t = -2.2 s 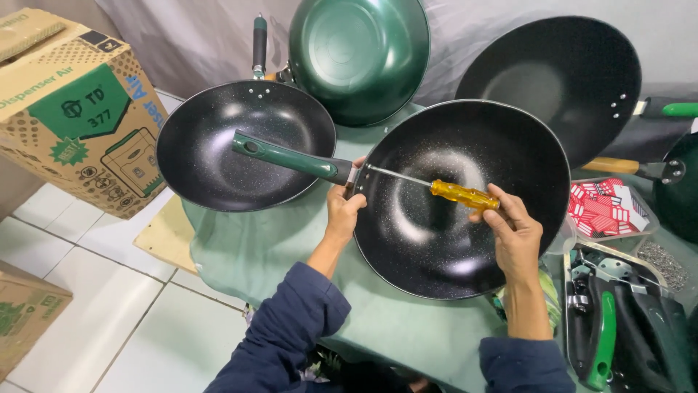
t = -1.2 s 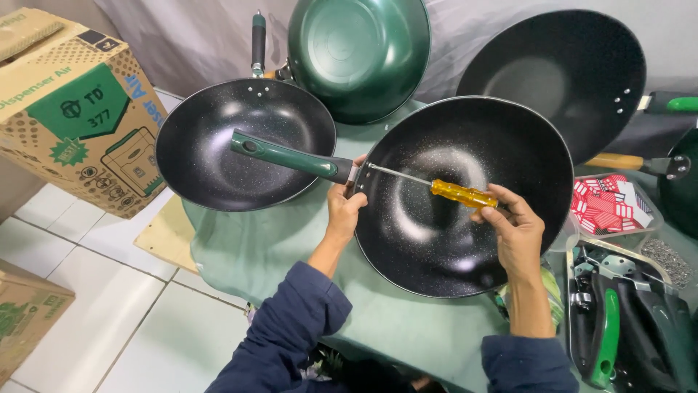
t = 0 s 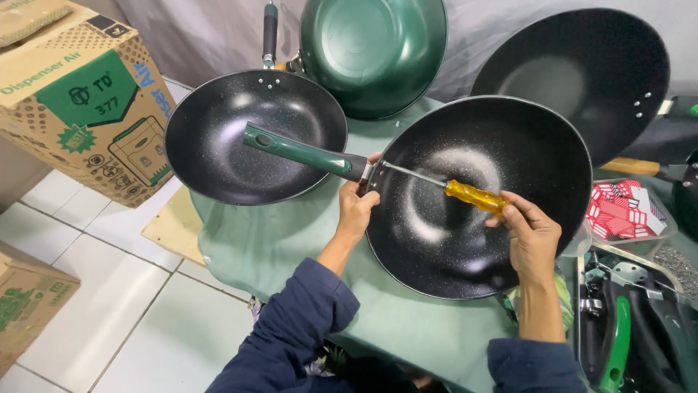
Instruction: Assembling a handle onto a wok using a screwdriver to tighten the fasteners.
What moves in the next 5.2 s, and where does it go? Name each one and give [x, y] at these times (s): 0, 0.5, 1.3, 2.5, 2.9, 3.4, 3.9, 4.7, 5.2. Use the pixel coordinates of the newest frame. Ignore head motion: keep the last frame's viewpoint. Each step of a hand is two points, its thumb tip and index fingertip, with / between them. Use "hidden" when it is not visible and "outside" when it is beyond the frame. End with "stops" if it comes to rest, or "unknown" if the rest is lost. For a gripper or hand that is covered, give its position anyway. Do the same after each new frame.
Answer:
black speckled wok with dark green handle: [477, 196] [475, 196] [478, 197] [478, 196] [478, 196] [477, 196] [481, 197] [491, 200] [488, 198]
left hand: [377, 199]/[381, 163] [376, 197]/[381, 161] [378, 199]/[382, 163] [377, 197]/[382, 162] [377, 198]/[382, 162] [377, 198]/[381, 163] [379, 198]/[382, 161] [392, 193]/[394, 177] [387, 197]/[391, 164]

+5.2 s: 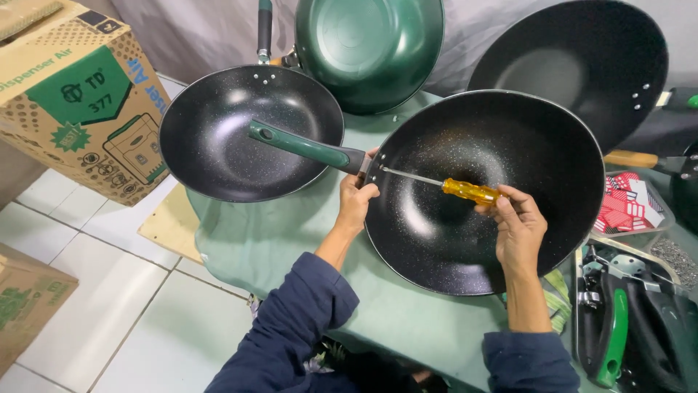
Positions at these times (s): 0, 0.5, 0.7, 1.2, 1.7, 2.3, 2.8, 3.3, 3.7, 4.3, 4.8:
yellow-handled screwdriver: [448, 187] [446, 184] [445, 187] [444, 186] [454, 176] stops
left hand: [382, 192]/[386, 159] [378, 192]/[380, 156] [377, 192]/[381, 155] [376, 192]/[377, 155] [393, 177]/[399, 142] [398, 172]/[403, 131] [396, 170]/[400, 129] [396, 170]/[401, 130] stops
right hand: [501, 198]/[502, 185] [493, 203]/[500, 182] [497, 205]/[505, 184] [497, 200]/[497, 188] [506, 193]/[505, 182] [505, 203]/[513, 185] [503, 207]/[512, 191] [516, 196]/[507, 183] [514, 197]/[511, 186] [509, 199]/[508, 183] [509, 200]/[505, 186]

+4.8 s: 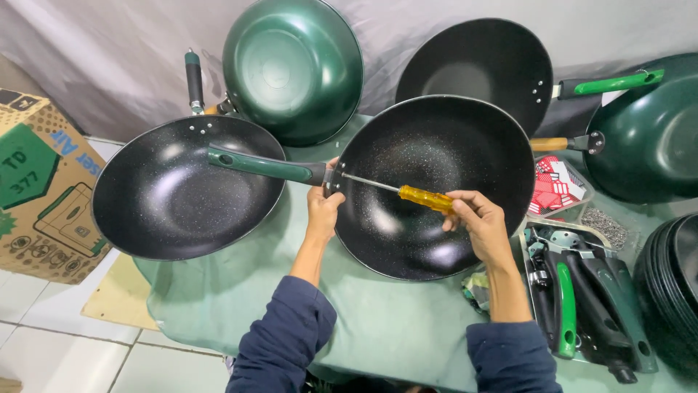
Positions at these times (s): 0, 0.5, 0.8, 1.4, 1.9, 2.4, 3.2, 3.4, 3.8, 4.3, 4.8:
left hand: [344, 197]/[339, 160] [343, 198]/[338, 160] [344, 197]/[338, 159] [343, 197]/[337, 160] [343, 198]/[338, 161] [342, 198]/[336, 162] [343, 199]/[338, 163] [345, 199]/[339, 162] [344, 203]/[340, 183] [347, 196]/[347, 174] [347, 197]/[346, 168]

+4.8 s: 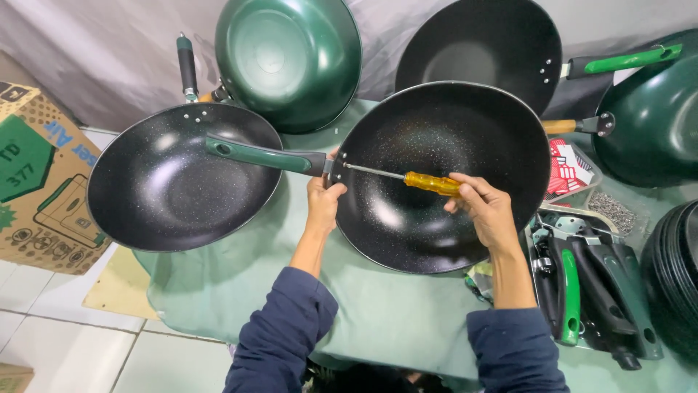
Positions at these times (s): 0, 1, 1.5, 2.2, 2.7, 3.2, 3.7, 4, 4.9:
right hand: [459, 187]/[454, 174] [450, 199]/[451, 176] [460, 187]/[452, 180] [462, 187]/[456, 177] [461, 185]/[453, 176] [457, 191]/[459, 171] stops

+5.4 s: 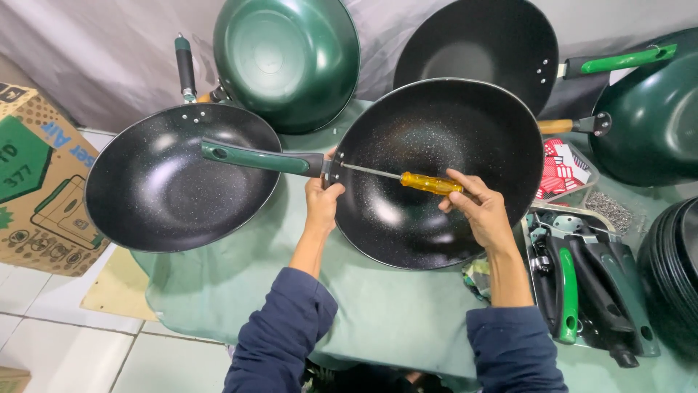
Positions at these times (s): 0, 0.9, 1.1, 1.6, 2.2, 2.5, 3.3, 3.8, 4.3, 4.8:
left hand: [344, 187]/[339, 152] [345, 189]/[341, 158] [344, 187]/[342, 153] [344, 188]/[341, 153] [342, 189]/[341, 160] [342, 191]/[340, 167] [345, 194]/[340, 170] [346, 186]/[343, 150] [345, 193]/[343, 171] [343, 194]/[342, 174]
right hand: [451, 194]/[451, 169] [456, 191]/[461, 169] [455, 193]/[460, 171] [456, 191]/[460, 172] [455, 190]/[457, 171] [459, 181]/[454, 171] [466, 185]/[464, 169] [463, 181]/[461, 168] [458, 180]/[456, 168] [466, 182]/[464, 166]

